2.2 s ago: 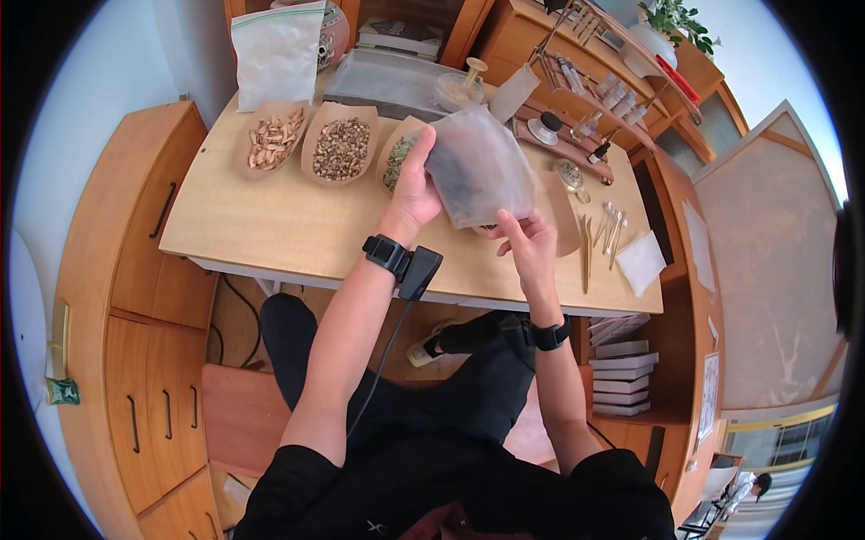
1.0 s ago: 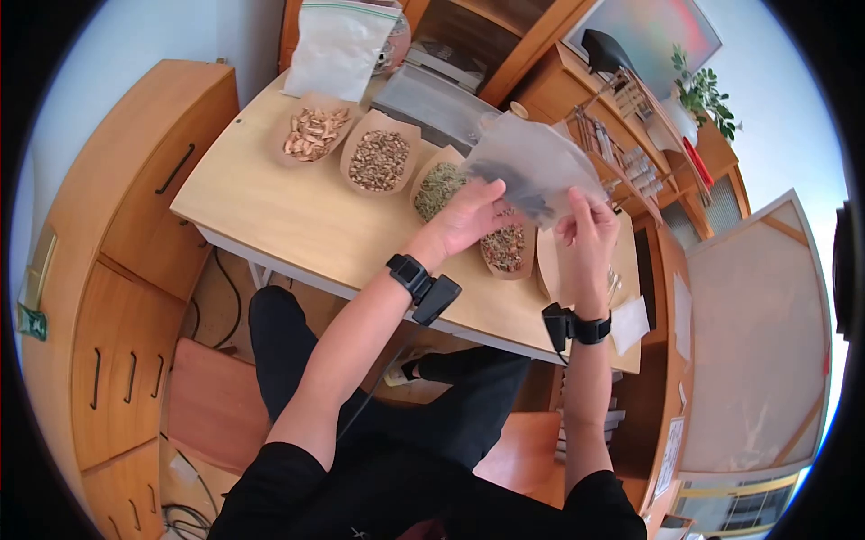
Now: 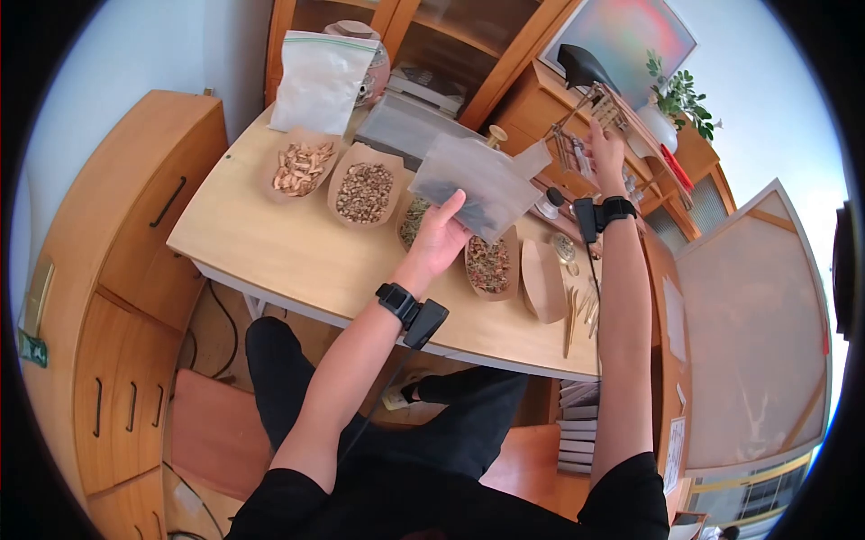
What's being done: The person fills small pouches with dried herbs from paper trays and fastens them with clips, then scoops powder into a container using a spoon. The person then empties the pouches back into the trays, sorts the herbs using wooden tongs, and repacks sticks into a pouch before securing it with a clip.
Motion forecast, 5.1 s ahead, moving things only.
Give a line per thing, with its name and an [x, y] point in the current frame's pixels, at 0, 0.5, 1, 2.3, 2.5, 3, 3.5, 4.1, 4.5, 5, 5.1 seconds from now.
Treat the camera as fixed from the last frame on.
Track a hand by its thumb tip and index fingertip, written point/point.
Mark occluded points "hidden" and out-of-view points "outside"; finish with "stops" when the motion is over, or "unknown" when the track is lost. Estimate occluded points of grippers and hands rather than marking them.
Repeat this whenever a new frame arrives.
translucent pouch of dark sticks: [474, 188] [472, 190] [475, 195] [491, 244] [491, 247] [491, 248] [488, 235] [488, 235] [479, 206] [466, 197] [464, 196]
wooden clothespin clip: [604, 115] [603, 138] [522, 202] [535, 255] [530, 262] [528, 265] [527, 248] [510, 239] [497, 198] [486, 179] [484, 176]
left hand: [459, 190]/[471, 179] [460, 192]/[467, 179] [467, 198]/[471, 184] [486, 233]/[499, 220] [490, 241]/[501, 224] [491, 243]/[503, 225] [494, 232]/[498, 210] [490, 232]/[496, 208] [480, 211]/[482, 189] [466, 200]/[468, 180] [463, 199]/[464, 180]
right hand: [591, 119]/[587, 136] [593, 139]/[591, 160] [533, 222]/[554, 228] [548, 269]/[578, 275] [544, 274]/[578, 280] [542, 277]/[573, 284] [539, 259]/[568, 267] [526, 242]/[558, 251] [516, 189]/[531, 200] [482, 202]/[491, 194] [484, 207]/[493, 197]

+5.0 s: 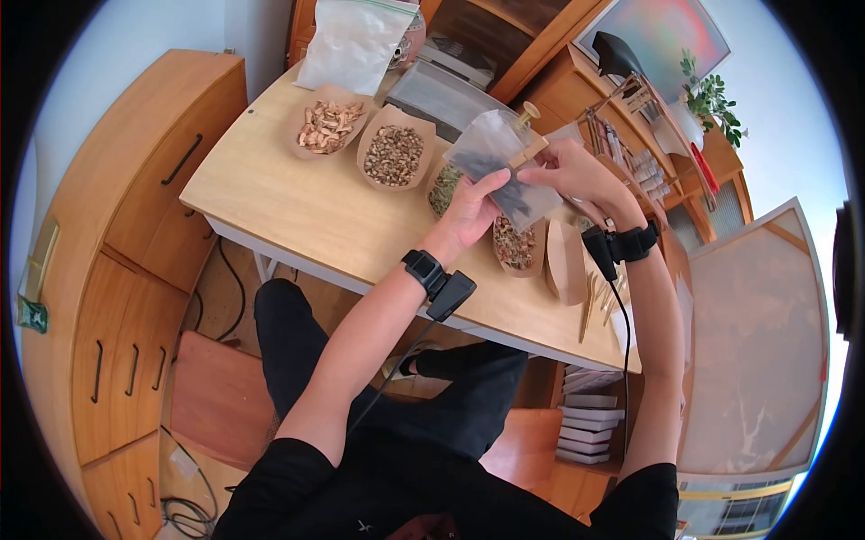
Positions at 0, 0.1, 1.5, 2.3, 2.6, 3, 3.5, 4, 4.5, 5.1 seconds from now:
translucent pouch of dark sticks: [503, 169] [501, 167] [474, 79] [448, 81] stops
wooden clothespin clip: [527, 153] [525, 149] [486, 62] [458, 64] stops
left hand: [505, 171]/[506, 152] [502, 170]/[502, 151] [489, 165]/[490, 147] [489, 163]/[499, 150] [487, 161]/[498, 150] [484, 159]/[495, 148] [478, 157]/[497, 149] [447, 139]/[474, 127] [416, 138]/[447, 125] unknown
right hand: [523, 175]/[529, 169] [523, 180]/[530, 172] [488, 53]/[493, 52] [459, 59]/[462, 58] [462, 59]/[468, 52] [492, 81]/[492, 71] [599, 230]/[600, 220] [562, 288]/[564, 274] [536, 268]/[538, 259] [538, 239]/[532, 224]

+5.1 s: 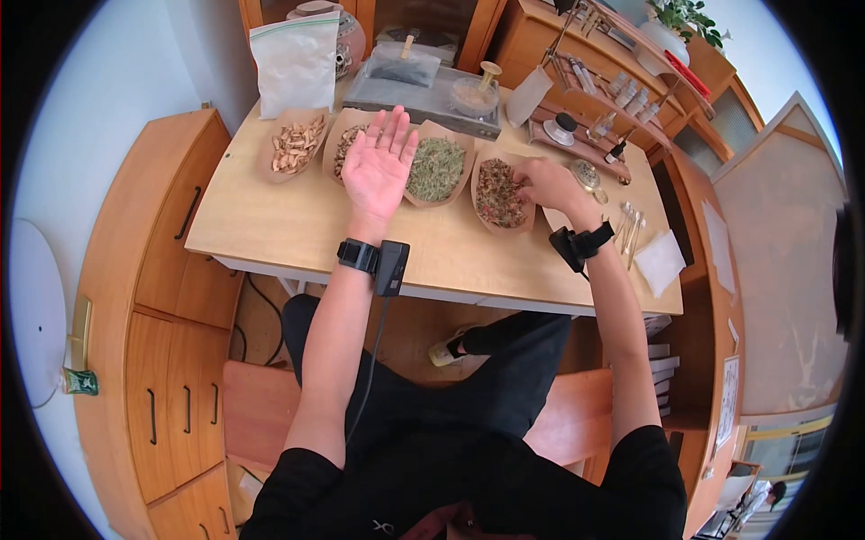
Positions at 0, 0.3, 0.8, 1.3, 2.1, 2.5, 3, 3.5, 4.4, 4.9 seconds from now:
empty white pouch: [661, 262] [661, 262] [661, 262] [661, 262] [661, 262] [661, 262] [661, 262] [661, 262] [659, 262] [686, 240]
right hand: [526, 193]/[516, 180] [515, 185]/[509, 175] [464, 185]/[456, 182] [440, 176]/[421, 171] [519, 237]/[510, 211] [526, 233]/[520, 210] [562, 248]/[567, 235] [565, 245]/[574, 243] [675, 270]/[684, 272] [705, 231]/[707, 224]

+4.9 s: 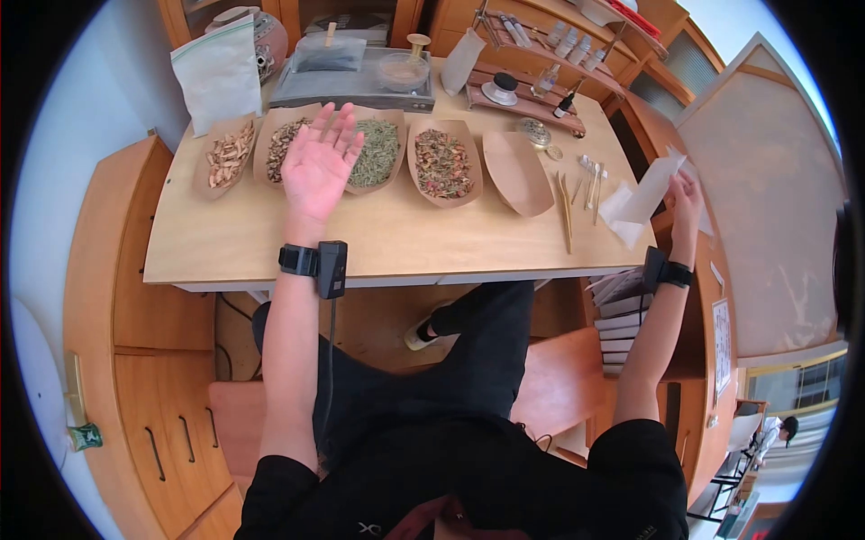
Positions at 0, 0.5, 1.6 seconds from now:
empty white pouch: [651, 188] [515, 113] [313, 140]
left hand: [300, 129]/[331, 106] [314, 125]/[363, 111] [289, 133]/[328, 99]
right hand: [672, 176]/[673, 169] [550, 68]/[531, 38] [387, 137]/[392, 105]

